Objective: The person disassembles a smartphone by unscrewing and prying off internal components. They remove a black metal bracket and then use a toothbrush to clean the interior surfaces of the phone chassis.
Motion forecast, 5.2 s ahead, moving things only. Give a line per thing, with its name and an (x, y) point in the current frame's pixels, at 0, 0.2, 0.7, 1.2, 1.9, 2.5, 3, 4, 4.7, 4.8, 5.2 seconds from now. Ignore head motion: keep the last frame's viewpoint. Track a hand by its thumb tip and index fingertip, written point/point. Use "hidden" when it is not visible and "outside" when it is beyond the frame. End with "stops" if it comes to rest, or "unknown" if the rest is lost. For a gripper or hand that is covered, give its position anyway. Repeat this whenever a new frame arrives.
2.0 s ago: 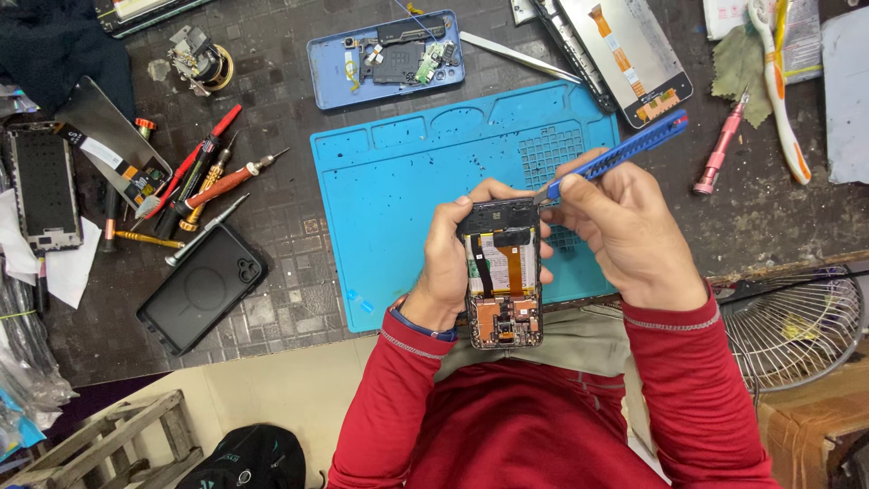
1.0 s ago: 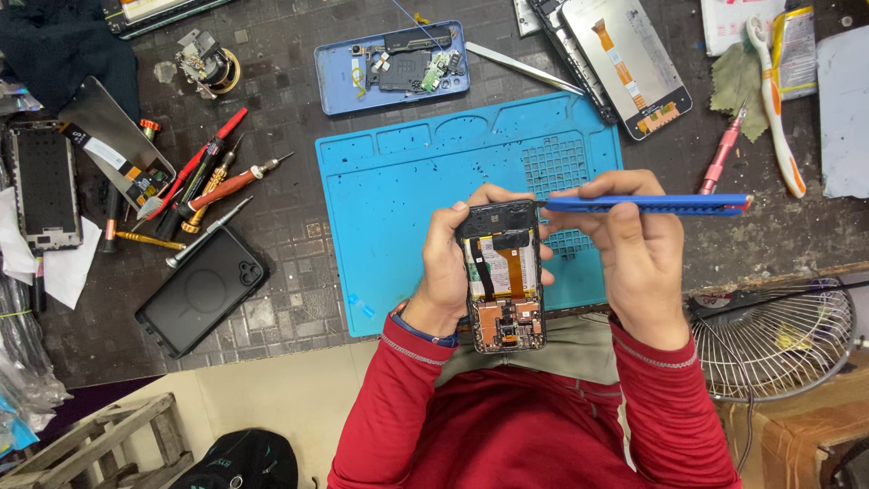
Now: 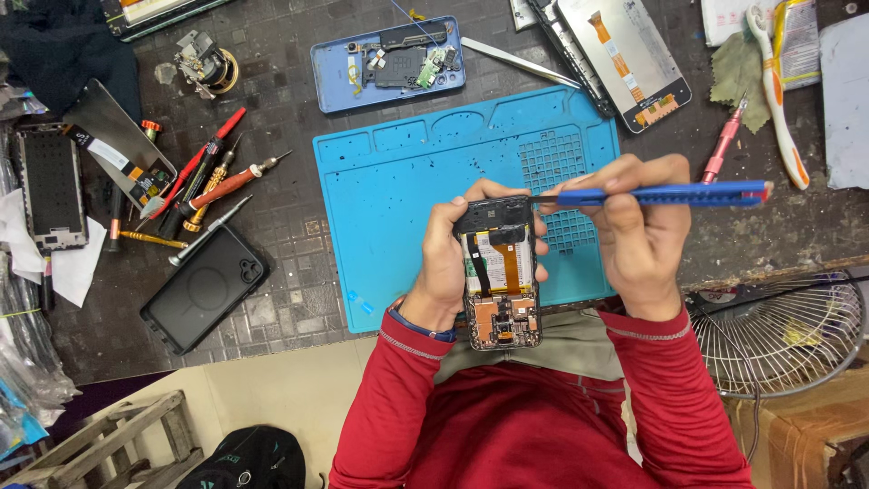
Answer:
blue utility knife: (654, 196) (646, 164) (652, 228) (615, 157) (629, 162) (668, 208) (616, 156) (649, 251) (648, 252) (648, 234) (618, 197)
right hand: (616, 189)/(615, 177) (618, 151)/(615, 150) (596, 211)/(611, 197) (609, 149)/(596, 152) (614, 154)/(610, 158) (628, 188)/(628, 188) (612, 151)/(600, 153) (618, 236)/(625, 225) (623, 223)/(625, 215) (632, 211)/(628, 207) (614, 185)/(598, 190)

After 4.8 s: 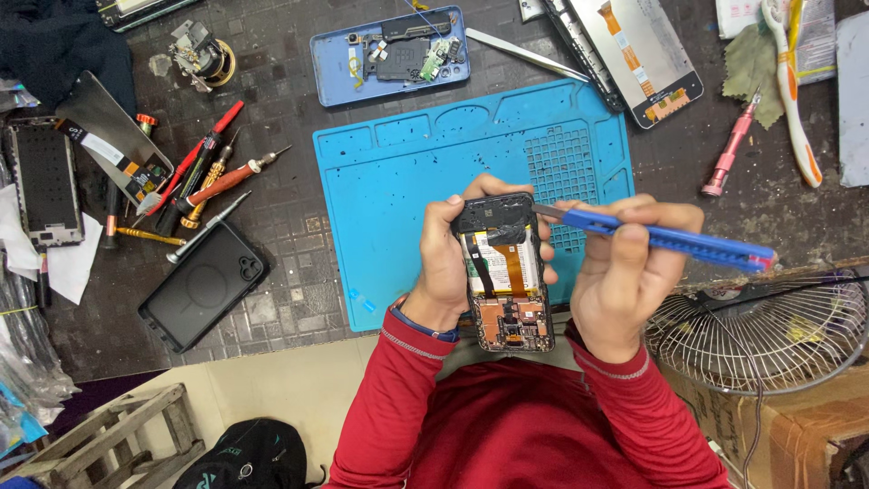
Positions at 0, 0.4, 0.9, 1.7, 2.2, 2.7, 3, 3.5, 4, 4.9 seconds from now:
blue utility knife: (657, 236) (626, 196) (630, 195) (626, 195) (597, 184) (599, 180) (595, 179) (669, 132) (552, 132) (552, 132)
black phone bracket: (494, 213) (494, 216) (497, 215) (501, 218) (504, 219) (503, 208) (500, 198) (506, 183) (504, 179) (498, 187)
left hand: (458, 190)/(520, 193) (462, 191)/(524, 196) (463, 192)/(525, 197) (466, 194)/(529, 198) (468, 194)/(533, 201) (464, 208)/(536, 189) (472, 211)/(538, 184) (467, 183)/(541, 187) (462, 177)/(540, 188) (456, 176)/(539, 189)
right hand: (641, 212)/(637, 208) (622, 185)/(605, 190) (626, 186)/(613, 188) (615, 194)/(600, 195) (597, 175)/(580, 185) (603, 159)/(580, 169) (604, 159)/(576, 169) (648, 134)/(632, 158) (593, 139)/(614, 111) (540, 186)/(547, 174)

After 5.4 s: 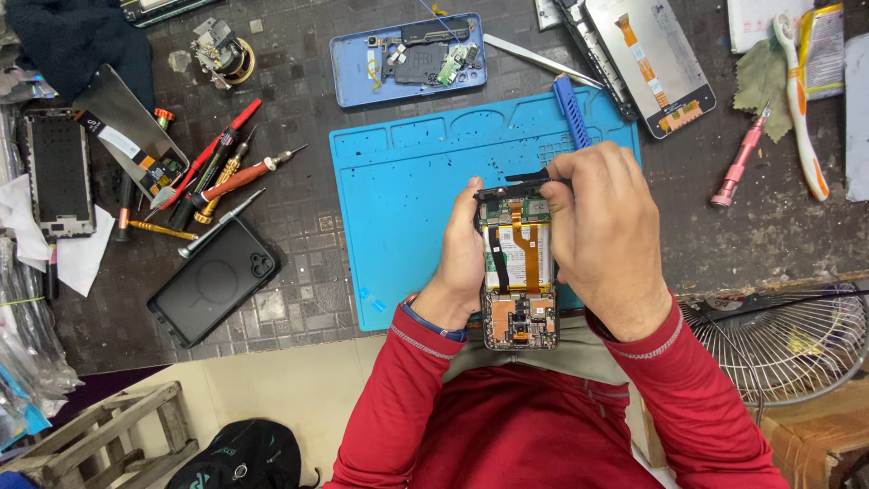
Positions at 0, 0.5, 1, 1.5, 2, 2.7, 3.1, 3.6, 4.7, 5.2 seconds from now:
opened smartphone with exposed circuits: (517, 272) (518, 270) (518, 270) (518, 272) (514, 272) (513, 271) (510, 270) (505, 266) (502, 256) (536, 244)
blue utility knife: (578, 133) (578, 133) (578, 133) (578, 133) (578, 133) (578, 133) (578, 133) (558, 116) (646, 152) (646, 152)
black phone bracket: (515, 187) (513, 188) (510, 187) (524, 166) (527, 96) (435, 130) (393, 137) (365, 144) stops
left hand: (473, 180)/(540, 196) (474, 180)/(540, 196) (476, 182)/(542, 196) (480, 181)/(559, 192) (473, 179)/(554, 194) (468, 182)/(543, 197) (459, 181)/(540, 194) (451, 183)/(531, 181) (446, 215)/(503, 164) (424, 241)/(496, 158)
right hand: (553, 186)/(563, 173) (552, 184)/(558, 171) (550, 182)/(554, 171) (587, 161)/(586, 145) (561, 85)/(568, 80) (446, 121)/(452, 110) (399, 134)/(407, 130) (519, 107)/(539, 87) (625, 260)/(641, 234) (595, 301)/(596, 262)

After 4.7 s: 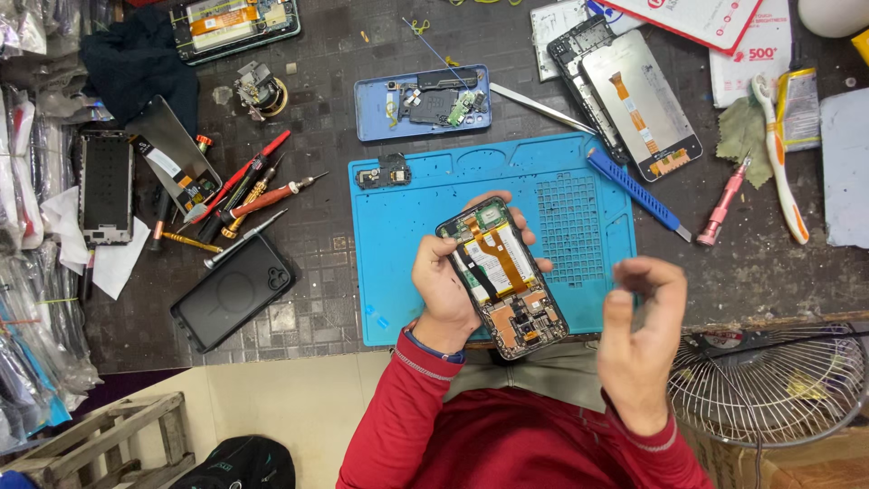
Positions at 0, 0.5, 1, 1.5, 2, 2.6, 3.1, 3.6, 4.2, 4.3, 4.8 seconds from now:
opened smartphone with exposed circuits: (501, 277) (532, 267) (561, 293) (522, 267) (520, 266) (520, 266) (508, 256) (502, 250) (502, 250) (502, 250) (505, 258)
left hand: (451, 237)/(505, 194) (430, 257)/(497, 187) (473, 229)/(568, 259) (488, 237)/(547, 237) (500, 244)/(532, 221) (508, 253)/(529, 218) (482, 240)/(525, 209) (482, 253)/(508, 206) (491, 257)/(504, 208) (490, 257)/(503, 207) (463, 223)/(516, 200)
right hand: (615, 286)/(631, 263) (587, 324)/(590, 288) (633, 244)/(612, 218) (563, 260)/(567, 246) (552, 262)/(558, 249) (548, 256)/(557, 250) (578, 277)/(583, 268) (550, 297)/(559, 287) (547, 290)/(557, 284) (548, 289)/(557, 284) (554, 324)/(566, 296)

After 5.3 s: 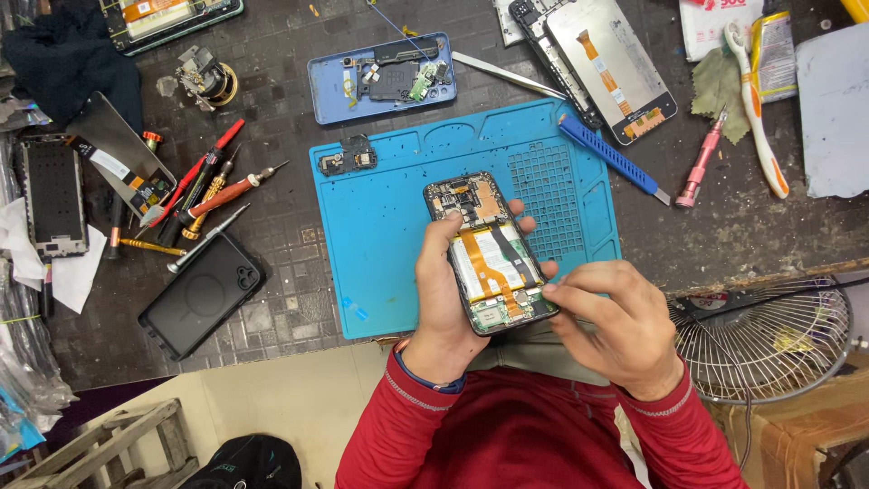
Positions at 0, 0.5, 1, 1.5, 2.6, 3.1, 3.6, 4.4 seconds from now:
opened smartphone with exposed circuits: (492, 253) (479, 247) (474, 226) (481, 223) (472, 221) (484, 235) (468, 270) (469, 218)
white and orange toothbrush: (754, 111) (754, 111) (754, 111) (783, 101) (569, 323) (602, 316) (638, 331) (573, 310)
left hand: (452, 212)/(505, 195) (446, 219)/(498, 188) (456, 208)/(489, 177) (460, 203)/(500, 172) (416, 199)/(493, 176) (425, 207)/(506, 191) (383, 250)/(477, 200) (414, 192)/(484, 160)
right hand: (553, 306)/(551, 286) (542, 302)/(554, 284) (671, 215)/(684, 199) (774, 140)/(787, 125) (566, 346)/(558, 296) (599, 334)/(616, 291) (629, 345)/(642, 313) (571, 329)/(561, 284)

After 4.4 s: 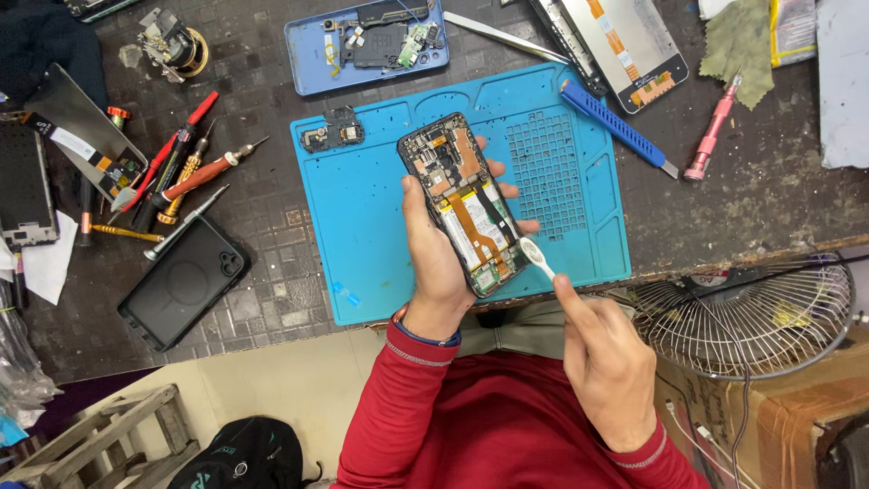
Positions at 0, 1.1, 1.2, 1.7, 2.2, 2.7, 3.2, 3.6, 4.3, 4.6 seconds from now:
white and orange toothbrush: (576, 306) (586, 314) (581, 309) (578, 297) (577, 311) (571, 307) (577, 312) (604, 328) (583, 314) (582, 310)
right hand: (571, 319)/(561, 274) (588, 332)/(571, 282) (587, 329)/(570, 279) (586, 321)/(566, 271) (580, 333)/(572, 283) (575, 322)/(567, 276) (579, 331)/(570, 282) (602, 339)/(594, 292) (583, 331)/(566, 283) (582, 328)/(565, 280)

